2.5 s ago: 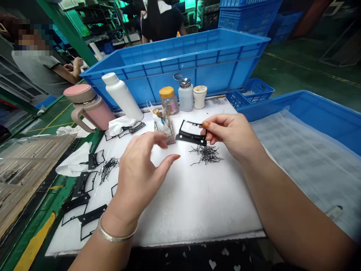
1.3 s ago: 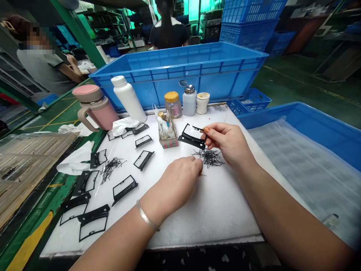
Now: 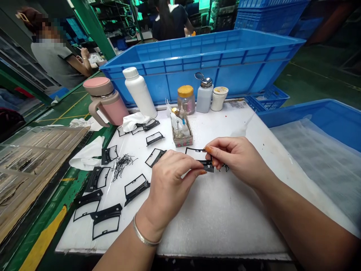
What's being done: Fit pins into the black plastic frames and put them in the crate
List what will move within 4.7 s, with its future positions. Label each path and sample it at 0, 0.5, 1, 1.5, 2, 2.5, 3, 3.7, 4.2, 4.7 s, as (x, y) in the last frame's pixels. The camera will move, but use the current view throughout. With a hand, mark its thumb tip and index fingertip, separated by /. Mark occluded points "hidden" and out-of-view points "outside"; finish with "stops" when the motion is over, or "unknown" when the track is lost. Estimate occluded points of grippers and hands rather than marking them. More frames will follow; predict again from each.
black plastic frame: (200, 160) (200, 159) (198, 158) (197, 159) (195, 158) (194, 155) (192, 157) (191, 157) (192, 159) (198, 150)
left hand: (204, 169)/(204, 167) (202, 167)/(204, 166) (201, 166)/(202, 166) (197, 163)/(199, 163) (196, 162)/(198, 163) (193, 158)/(182, 144) (191, 156)/(180, 140) (190, 157)/(181, 141) (193, 158)/(182, 141) (150, 145)/(152, 142)
right hand: (205, 148)/(206, 156) (205, 147)/(204, 156) (202, 150)/(200, 154) (203, 154)/(198, 153) (201, 163)/(197, 152) (202, 158)/(199, 147) (201, 161)/(195, 149) (201, 162)/(195, 151) unknown

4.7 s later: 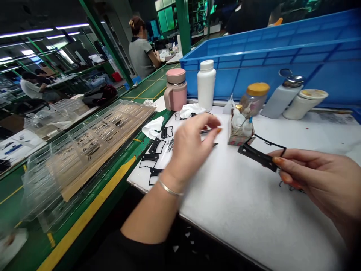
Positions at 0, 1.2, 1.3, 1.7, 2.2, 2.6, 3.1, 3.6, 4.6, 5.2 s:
black plastic frame: (262, 153) (256, 154) (261, 153) (258, 156) (258, 160) (257, 160) (258, 160) (262, 161) (260, 162) (256, 159)
left hand: (221, 130)/(223, 128) (235, 146)/(243, 149) (243, 150)/(251, 152) (246, 159)/(251, 160) (248, 163)/(251, 164) (246, 162)/(249, 165) (246, 162)/(249, 164) (250, 161)/(252, 160) (253, 161)/(247, 158) (250, 158)/(245, 156)
right hand: (271, 158)/(270, 161) (268, 156)/(263, 160) (269, 157)/(264, 160) (268, 154)/(262, 158) (259, 160)/(252, 158) (260, 161)/(253, 160) (256, 164)/(255, 162) (259, 168)/(258, 164) (258, 167)/(259, 163) (260, 160)/(251, 158)

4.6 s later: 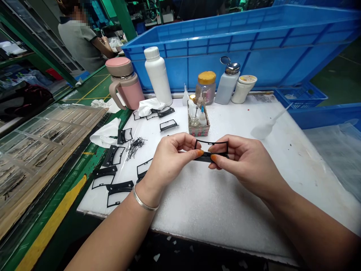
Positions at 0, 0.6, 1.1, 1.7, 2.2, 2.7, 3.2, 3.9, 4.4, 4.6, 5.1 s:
black plastic frame: (211, 151) (208, 149) (208, 148) (217, 146) (204, 134) (219, 156) (220, 160) (211, 145) stops
translucent glue squeeze bottle: (263, 130) (263, 130) (263, 130) (263, 130) (263, 130) (263, 130) (263, 130) (268, 124) (271, 131) (272, 135) (280, 154)
left hand: (205, 152)/(200, 150) (203, 149)/(199, 148) (205, 147)/(199, 138) (209, 157)/(222, 146) (198, 139)/(202, 133) (209, 149)/(210, 138) (215, 158)/(213, 156) (205, 145)/(201, 146) (205, 145)/(202, 147) (206, 146)/(204, 147) (206, 146)/(206, 148)
right hand: (210, 157)/(210, 153) (210, 150)/(204, 149) (214, 144)/(204, 149) (221, 141)/(212, 146) (216, 140)/(212, 134) (221, 142)/(217, 139) (219, 149)/(215, 140) (256, 129)/(263, 117) unknown

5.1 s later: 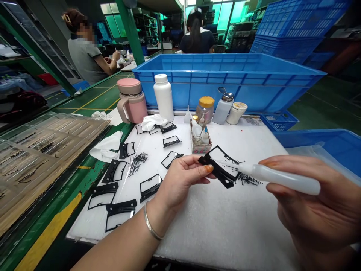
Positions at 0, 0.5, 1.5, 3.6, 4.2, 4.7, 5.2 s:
black plastic frame: (219, 166) (218, 166) (218, 167) (216, 162) (216, 162) (204, 152) (188, 142)
translucent glue squeeze bottle: (283, 178) (276, 178) hidden hidden hidden (264, 182) (251, 148)
left hand: (216, 166)/(213, 167) (216, 166)/(213, 166) (216, 166)/(213, 167) (212, 162)/(208, 163) (211, 161)/(208, 162) (198, 154)/(195, 154) (181, 145)/(179, 144)

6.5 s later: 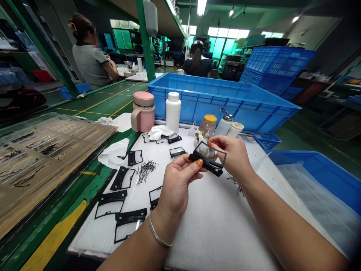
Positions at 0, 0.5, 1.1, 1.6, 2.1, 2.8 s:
black plastic frame: (208, 158) (211, 161) (218, 168) (218, 168) (218, 167) (187, 146)
thin metal rod tool: (217, 150) (254, 140) (234, 154) (243, 159) (242, 160) (225, 141)
left hand: (204, 160)/(201, 159) (207, 161)/(204, 161) (213, 167)/(211, 168) (214, 169)/(213, 168) (214, 169)/(213, 167) (186, 153)/(180, 151)
right hand: (211, 144)/(207, 145) (282, 129)/(278, 133) (256, 146)/(251, 147) (270, 146)/(266, 148) (268, 147)/(264, 149) (241, 130)/(238, 133)

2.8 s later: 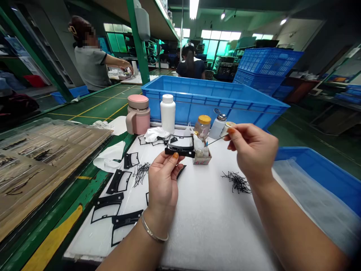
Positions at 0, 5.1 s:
black plastic frame: (180, 146) outside
right hand: (231, 129)/(228, 132) outside

